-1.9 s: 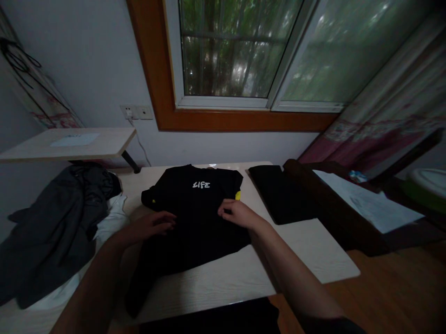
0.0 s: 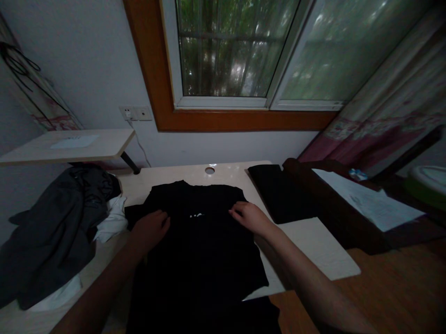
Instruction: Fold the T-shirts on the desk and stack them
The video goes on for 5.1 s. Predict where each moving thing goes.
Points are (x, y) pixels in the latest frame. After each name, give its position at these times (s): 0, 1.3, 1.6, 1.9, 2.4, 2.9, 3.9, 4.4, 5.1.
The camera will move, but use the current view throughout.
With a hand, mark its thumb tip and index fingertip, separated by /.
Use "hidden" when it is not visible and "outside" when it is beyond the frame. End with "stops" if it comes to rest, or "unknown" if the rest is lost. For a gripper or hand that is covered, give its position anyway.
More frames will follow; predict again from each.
black T-shirt with white LIFE print: (196, 255) (199, 269) (199, 261) (198, 262) (198, 261) (196, 258) (194, 252) stops
left hand: (169, 219)/(166, 224) (168, 193)/(167, 195) (163, 186)/(164, 184) (175, 196)/(177, 196) (179, 199)/(179, 191) (175, 194)/(175, 186) (171, 188)/(173, 181) (177, 188)/(175, 181) (171, 185)/(166, 177)
right hand: (231, 212)/(232, 216) (233, 199)/(222, 183) (235, 187)/(228, 173) (234, 188)/(231, 177) (228, 184)/(223, 180) (230, 179)/(228, 176) (251, 182)/(247, 182) (222, 183)/(219, 179) (220, 185)/(222, 176)

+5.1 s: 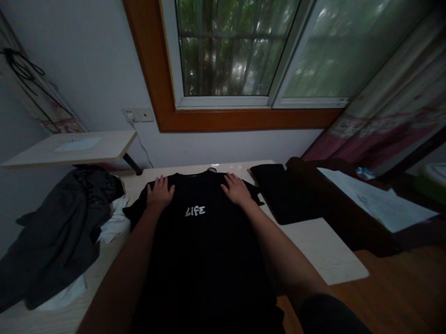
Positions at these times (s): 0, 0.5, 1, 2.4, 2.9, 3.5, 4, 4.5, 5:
black T-shirt with white LIFE print: (197, 252) (197, 252) (198, 251) (194, 250) (192, 247) (191, 245) (192, 246) (191, 245) (192, 242)
left hand: (173, 186)/(167, 178) (186, 186)/(187, 177) (190, 190)/(188, 181) (165, 189)/(166, 181) (161, 188)/(161, 179) (160, 187)/(159, 179) (161, 189)/(166, 181) (172, 193)/(170, 188) (173, 187)/(170, 180)
right hand: (222, 186)/(224, 177) (223, 186)/(225, 177) (225, 186)/(227, 177) (251, 190)/(251, 191) (253, 189)/(254, 193) (242, 198)/(245, 205) (242, 197)/(247, 204) (224, 188)/(223, 182) (226, 182)/(228, 174)

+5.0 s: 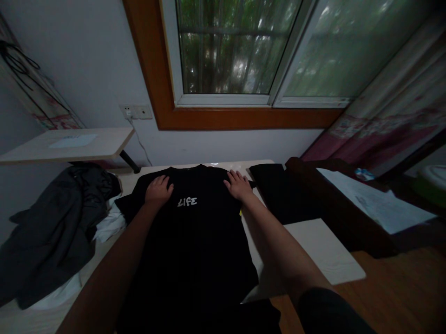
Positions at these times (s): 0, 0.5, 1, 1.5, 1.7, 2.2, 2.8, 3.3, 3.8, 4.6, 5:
black T-shirt with white LIFE print: (190, 241) (189, 240) (190, 239) (190, 239) (190, 239) (189, 236) (186, 227) (187, 227) (187, 227) (188, 223) (189, 219)
left hand: (171, 185)/(168, 178) (171, 183)/(169, 176) (166, 188)/(166, 188) (158, 207)/(157, 202) (160, 205)/(158, 198) (162, 197)/(158, 190) (161, 190)/(159, 182) (160, 191)/(162, 185) (158, 207)/(160, 204) (158, 203)/(161, 195) (162, 196)/(165, 188)
right hand: (225, 181)/(228, 174) (239, 179)/(235, 172) (233, 187)/(229, 186) (230, 194)/(226, 195) (228, 196)/(225, 197) (230, 195)/(225, 191) (242, 184)/(239, 182) (233, 194)/(230, 191) (233, 196)/(232, 194) (238, 190)/(235, 186) (240, 190)/(236, 184)

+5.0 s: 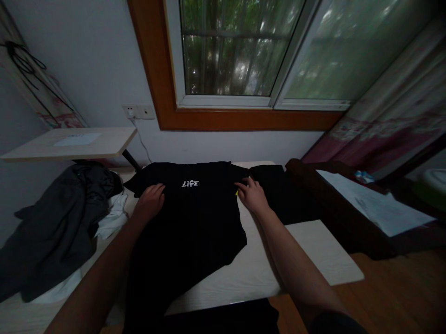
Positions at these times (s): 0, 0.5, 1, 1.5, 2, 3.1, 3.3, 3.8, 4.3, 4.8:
black T-shirt with white LIFE print: (189, 218) (189, 212) (187, 208) (187, 207) (186, 205) (187, 197) stops
left hand: (163, 194)/(166, 187) (165, 188)/(167, 181) (164, 185)/(166, 178) (163, 191)/(166, 183) (155, 204)/(157, 196) (160, 189)/(159, 182) (160, 187)/(160, 180) (159, 187)/(161, 181) (179, 219)/(183, 215) (178, 221)/(180, 218)
right hand: (241, 190)/(236, 184) (240, 190)/(238, 182) (234, 195)/(228, 192) (230, 198)/(226, 192) (229, 195)/(226, 187) (233, 200)/(225, 193) (231, 197)/(224, 191) (230, 201)/(220, 195) (225, 199)/(228, 197) (223, 212)/(217, 194)

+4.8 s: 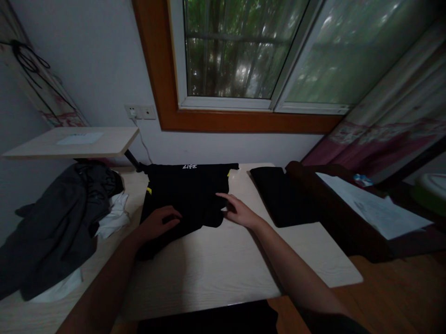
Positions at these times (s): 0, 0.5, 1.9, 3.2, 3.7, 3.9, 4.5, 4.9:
black T-shirt with white LIFE print: (187, 196) (187, 196) (189, 204) (187, 206) (195, 209) (199, 210) stops
left hand: (178, 221)/(181, 219) (176, 219)/(180, 217) (135, 251)/(145, 237) (118, 243)/(128, 229) (132, 232)/(135, 229) (156, 229)/(163, 219) (144, 219)/(151, 206) (179, 224)/(183, 212)
right hand: (224, 213)/(218, 195) (225, 215)/(220, 195) (239, 237)/(241, 234) (240, 216)/(232, 214) (253, 223)/(248, 224) (257, 224)/(251, 224) (257, 222)/(256, 221) (224, 211)/(221, 198)

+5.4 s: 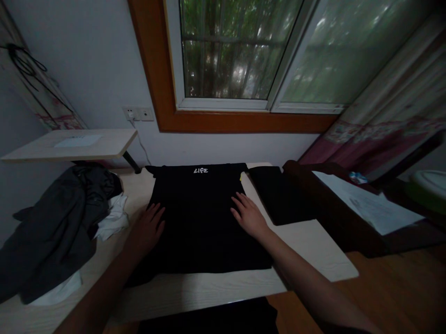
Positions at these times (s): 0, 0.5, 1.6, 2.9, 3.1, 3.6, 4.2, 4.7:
black T-shirt with white LIFE print: (199, 210) (198, 202) (196, 201) (196, 219) (196, 221) (196, 220) (195, 237) (196, 244)
left hand: (163, 222)/(164, 210) (156, 211)/(158, 200) (152, 258)/(160, 262) (131, 252)/(137, 248) (139, 247)/(141, 243) (147, 211)/(149, 204) (134, 236)/(141, 233) (139, 241)/(145, 229)
right hand: (233, 210)/(231, 199) (232, 199)/(233, 189) (236, 213)/(229, 204) (258, 229)/(253, 229) (252, 225)/(248, 220) (239, 195)/(238, 185) (249, 218)/(245, 219) (248, 221)/(248, 218)

